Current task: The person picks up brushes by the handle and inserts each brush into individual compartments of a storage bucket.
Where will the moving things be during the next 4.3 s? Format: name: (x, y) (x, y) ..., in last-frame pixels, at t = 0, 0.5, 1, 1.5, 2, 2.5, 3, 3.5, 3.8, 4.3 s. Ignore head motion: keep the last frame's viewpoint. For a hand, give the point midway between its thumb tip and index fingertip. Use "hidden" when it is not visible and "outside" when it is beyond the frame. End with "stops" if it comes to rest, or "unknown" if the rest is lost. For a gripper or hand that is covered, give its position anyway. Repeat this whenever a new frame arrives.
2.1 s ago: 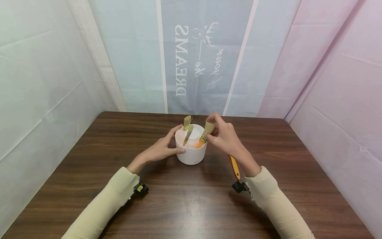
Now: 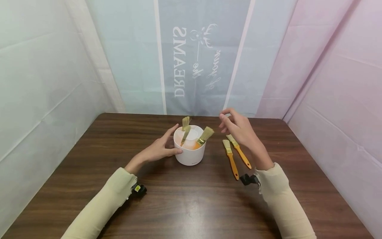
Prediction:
left hand: (182, 137) (178, 139) (177, 144) (177, 142) (177, 139) (178, 143) (181, 143) stops
right hand: (223, 116) (229, 127) (234, 133) (238, 136) (239, 139) (238, 141) (238, 140) (237, 139) stops

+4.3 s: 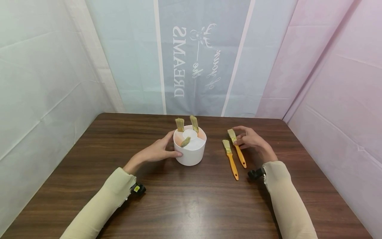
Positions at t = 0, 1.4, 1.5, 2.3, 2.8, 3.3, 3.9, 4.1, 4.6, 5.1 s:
orange-handled paintbrush: (237, 148) (230, 141) (230, 141) (227, 137) (225, 136) (223, 134) (221, 133) (220, 132) (219, 130) (218, 127)
right hand: (237, 136) (231, 128) (231, 127) (230, 122) (229, 120) (227, 118) (226, 117) (227, 115) (226, 114) (227, 111)

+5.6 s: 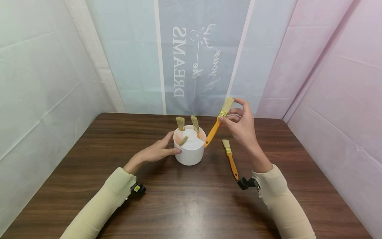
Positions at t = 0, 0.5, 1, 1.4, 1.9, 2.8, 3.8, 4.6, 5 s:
orange-handled paintbrush: (218, 122) (218, 121) (217, 121) (215, 121) (214, 122) (212, 122) (211, 124) stops
right hand: (229, 108) (230, 108) (228, 108) (226, 108) (223, 109) (220, 111) stops

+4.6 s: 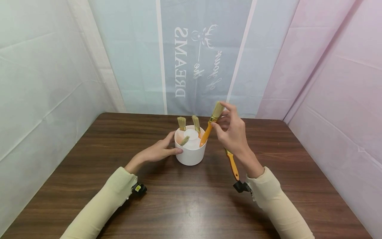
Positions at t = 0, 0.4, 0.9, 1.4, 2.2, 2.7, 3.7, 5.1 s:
orange-handled paintbrush: (211, 125) (211, 126) (210, 126) (209, 127) (208, 128) (207, 129) (205, 131) (203, 134)
right hand: (218, 113) (219, 113) (218, 114) (216, 115) (215, 116) (214, 118) (212, 120) (208, 124)

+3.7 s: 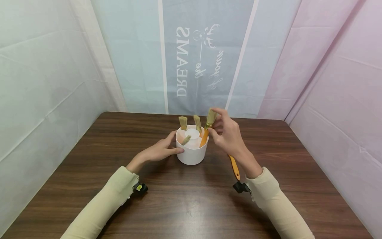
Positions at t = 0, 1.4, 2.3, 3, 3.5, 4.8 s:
orange-handled paintbrush: (207, 131) (204, 133) (203, 135) stops
right hand: (213, 120) (210, 123) (208, 125) (208, 126) (207, 126) (207, 129)

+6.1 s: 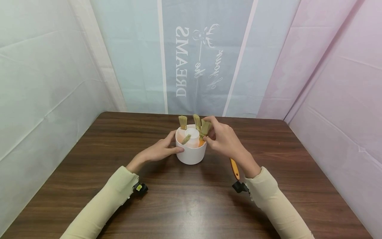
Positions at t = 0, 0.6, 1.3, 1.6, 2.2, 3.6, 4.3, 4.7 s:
right hand: (206, 130) (207, 130) (207, 130) (207, 130) (207, 129) (219, 124) (229, 134) (233, 141)

